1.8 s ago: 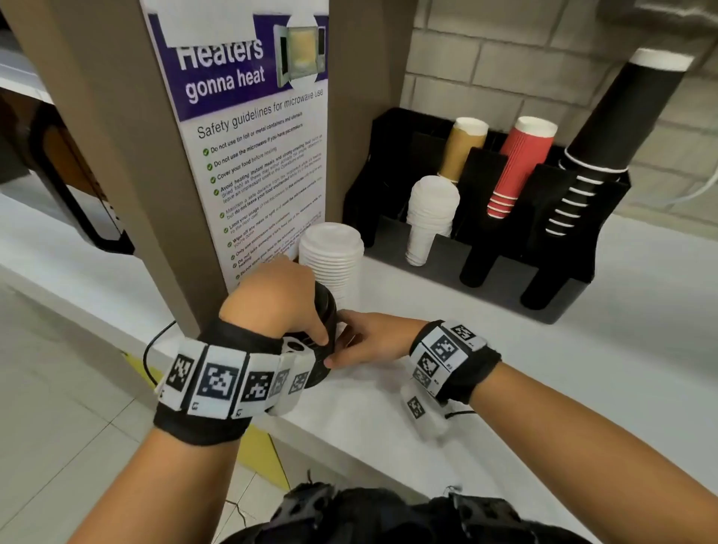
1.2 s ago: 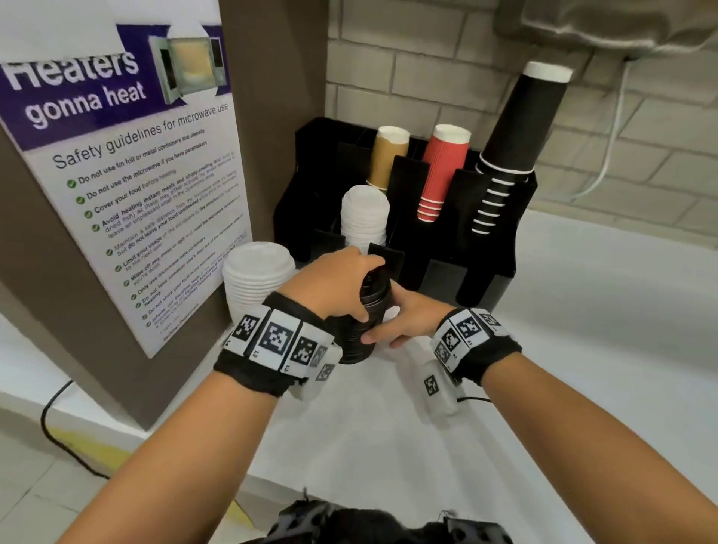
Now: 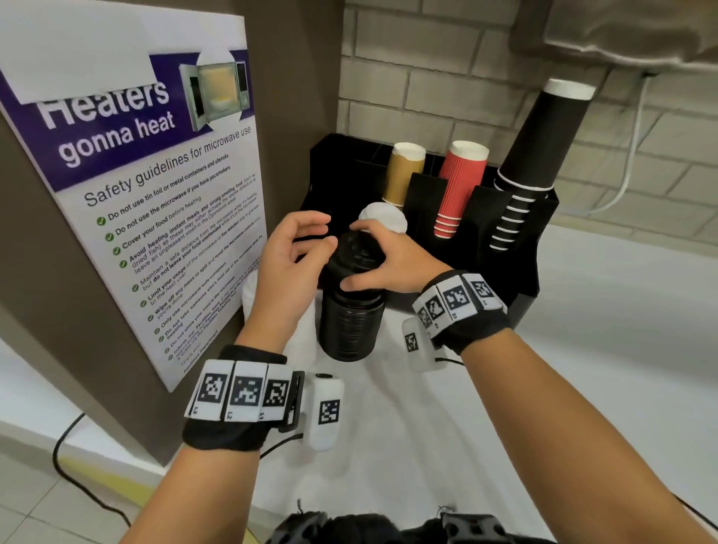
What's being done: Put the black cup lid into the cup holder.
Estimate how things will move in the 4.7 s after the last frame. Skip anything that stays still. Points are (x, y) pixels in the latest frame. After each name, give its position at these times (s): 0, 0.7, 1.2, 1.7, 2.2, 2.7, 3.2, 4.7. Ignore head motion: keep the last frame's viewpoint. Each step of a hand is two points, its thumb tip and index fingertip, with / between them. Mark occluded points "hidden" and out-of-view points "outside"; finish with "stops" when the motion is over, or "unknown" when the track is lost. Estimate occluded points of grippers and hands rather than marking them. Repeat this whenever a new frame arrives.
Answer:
small bunch of black lids: (357, 258) (400, 271) (401, 278) (441, 247) (437, 270) hidden hidden hidden
small bunch of black lids: hidden hidden hidden hidden hidden hidden (354, 285) (392, 282)
left hand: (332, 238)/(329, 215) (407, 314)/(391, 235) (414, 319)/(394, 240) (412, 300)/(386, 225) (374, 280)/(369, 245) (360, 275)/(356, 245) (339, 259)/(337, 236) (401, 317)/(381, 237)
right hand: (341, 283)/(348, 227) (391, 291)/(390, 239) (396, 303)/(391, 246) (423, 261)/(436, 213) (430, 285)/(437, 234) (422, 306)/(429, 279) (355, 269)/(367, 245) (390, 288)/(384, 237)

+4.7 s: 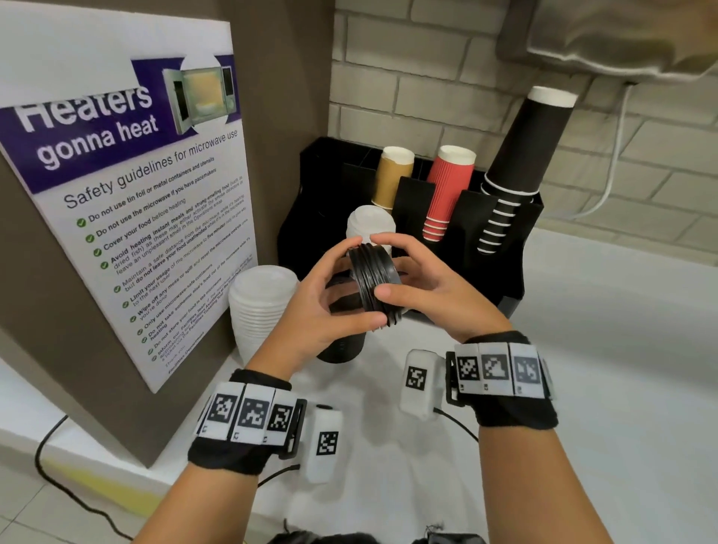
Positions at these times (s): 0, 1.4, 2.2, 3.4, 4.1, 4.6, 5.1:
small bunch of black lids: (376, 284) (420, 249) (420, 287) hidden hidden hidden hidden
small bunch of black lids: hidden hidden (342, 296) (371, 278) (390, 287) (467, 223) (419, 276)
left hand: (384, 319)/(365, 239) (353, 264)/(348, 238) (327, 260)/(329, 241) (389, 318)/(354, 236) (405, 332)/(379, 241) (346, 276)/(339, 243) (330, 281)/(326, 257)
right hand: (373, 290)/(368, 240) (415, 273)/(418, 232) (415, 265)/(417, 233) (366, 281)/(365, 242) (384, 311)/(386, 250) (438, 237)/(470, 199) (418, 293)/(411, 252)

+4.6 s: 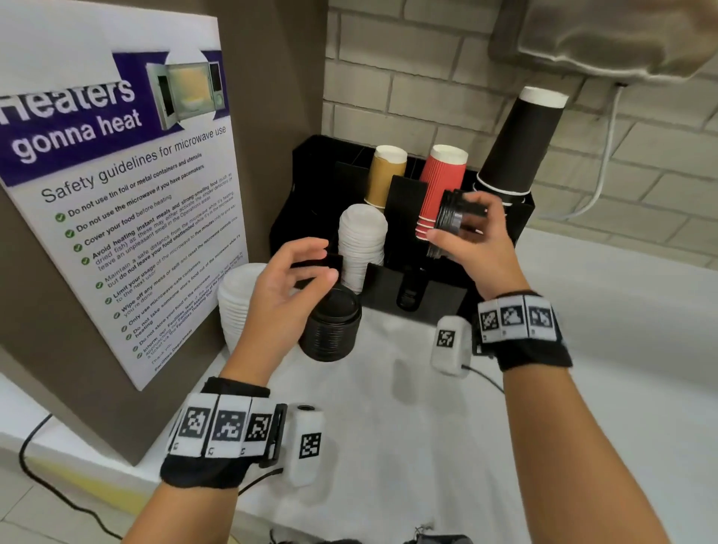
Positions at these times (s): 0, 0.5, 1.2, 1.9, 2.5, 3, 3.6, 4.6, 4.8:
small bunch of black lids: (454, 222) (410, 275) (409, 283) (409, 283) hidden hidden hidden hidden hidden
small bunch of black lids: (335, 305) (335, 305) (335, 305) (325, 293) (368, 290) (377, 289) (412, 265) (406, 267) (406, 267)
left hand: (334, 274)/(327, 241) (317, 279)/(314, 255) (311, 278)/(309, 258) (312, 275)/(308, 254) (379, 329)/(364, 247) (389, 332)/(371, 243) (328, 280)/(326, 252) (319, 279)/(319, 252) (313, 280)/(313, 255)
right hand: (427, 236)/(460, 199) (409, 292)/(402, 251) (401, 280)/(401, 238) (316, 318)/(323, 265) (366, 311)/(364, 255) (373, 312)/(376, 257) (409, 288)/(407, 241) (311, 333)/(314, 281) (310, 338)/(313, 287)

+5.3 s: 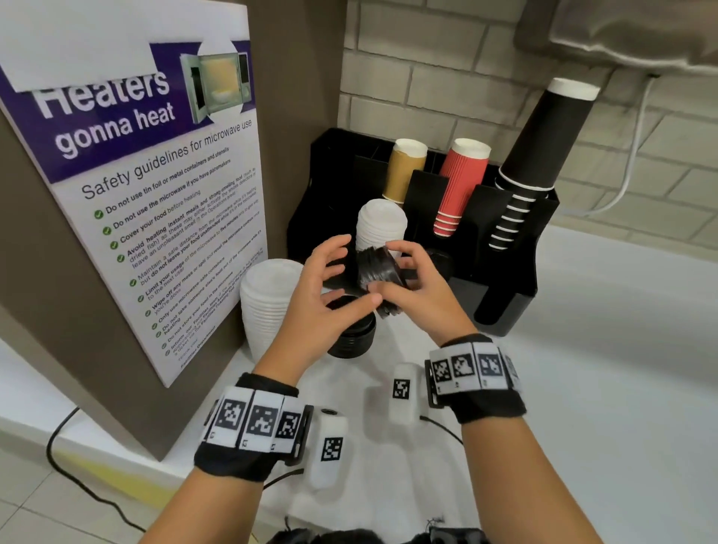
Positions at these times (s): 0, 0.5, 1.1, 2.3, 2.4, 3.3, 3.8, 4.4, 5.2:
small bunch of black lids: (380, 278) (412, 295) (416, 292) (435, 257) (434, 256) (436, 256) (441, 256) (441, 256) hidden
small bunch of black lids: hidden hidden hidden (351, 312) (351, 312) (351, 312) (340, 319) (384, 272) (424, 242)
left hand: (379, 297)/(352, 238) (416, 341)/(398, 258) (420, 340)/(393, 256) (352, 271)/(350, 244) (351, 271)/(349, 244) (355, 273)/(356, 246) (349, 273)/(345, 249) (395, 313)/(366, 234) (388, 294)/(369, 233)
right hand: (369, 285)/(383, 247) (404, 316)/(403, 257) (408, 317)/(409, 258) (429, 286)/(424, 234) (429, 286)/(424, 234) (428, 283)/(429, 240) (330, 345)/(331, 288) (372, 294)/(375, 239) (407, 261)/(422, 214)

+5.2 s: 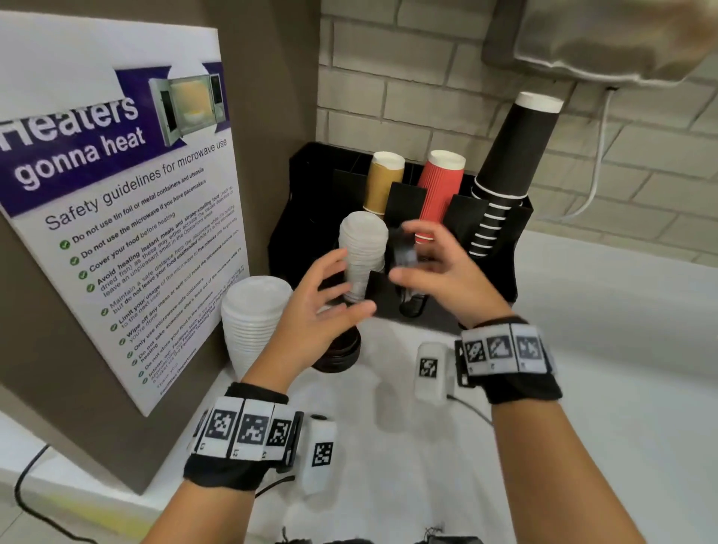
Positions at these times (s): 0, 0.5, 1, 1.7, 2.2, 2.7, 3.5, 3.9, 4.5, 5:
small bunch of black lids: (403, 258) (417, 257) (420, 260) (424, 264) (424, 264) (424, 264) (424, 264) (424, 264) hidden hidden
small bunch of black lids: hidden (332, 334) (332, 334) (324, 338) (360, 289) (378, 306) (377, 303) (382, 306) (433, 236) (416, 260)
left hand: (371, 308)/(350, 248) (333, 293)/(329, 264) (333, 292)/(330, 265) (334, 292)/(332, 265) (365, 305)/(342, 248) (388, 351)/(374, 266) (387, 344)/(364, 267) (390, 350)/(369, 268) (358, 302)/(338, 249) (340, 298)/(329, 259)
right hand: (389, 274)/(401, 227) (412, 279)/(409, 238) (408, 298)/(411, 247) (323, 369)/(314, 311) (350, 313)/(356, 259) (379, 331)/(376, 275) (386, 318)/(381, 264) (386, 320)/(378, 268) (424, 261)/(424, 213) (418, 289)/(408, 239)

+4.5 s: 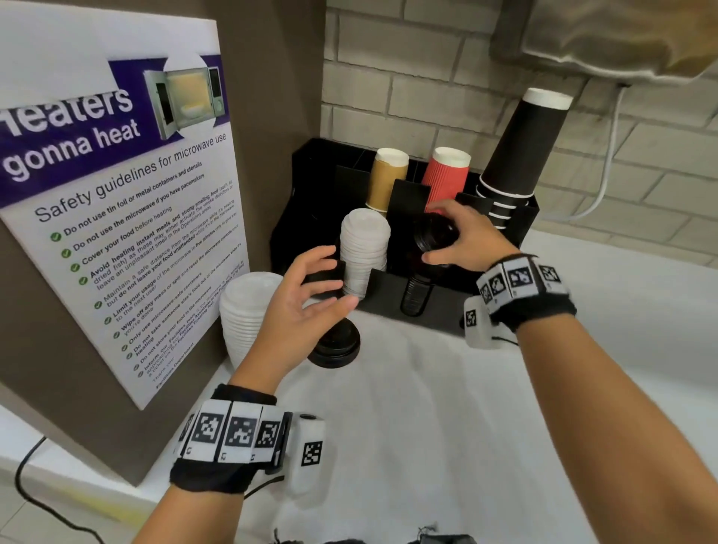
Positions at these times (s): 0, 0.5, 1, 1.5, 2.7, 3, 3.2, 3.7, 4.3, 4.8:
stack of black cup lids: (335, 344) (335, 344) (319, 342) (336, 302) (428, 341) (432, 329) (433, 325) (438, 297) (431, 245) (425, 255)
small bunch of black lids: (434, 234) (417, 258) (428, 259) (428, 259) (428, 259) (428, 259) (428, 259) hidden hidden hidden
left hand: (355, 300)/(336, 246) (337, 296)/(327, 257) (338, 290)/(330, 252) (355, 307)/(337, 256) (406, 363)/(391, 263) (408, 357)/(391, 263) (410, 357)/(392, 263) (405, 337)/(374, 255) (357, 303)/(357, 278) (363, 304)/(363, 280)
right hand: (425, 260)/(426, 211) (419, 288)/(410, 237) (322, 364)/(316, 311) (346, 326)/(342, 276) (391, 341)/(391, 268) (389, 338)/(391, 271) (385, 339)/(389, 272) (398, 311)/(408, 251) (426, 271)/(418, 225) (420, 284)/(410, 234)

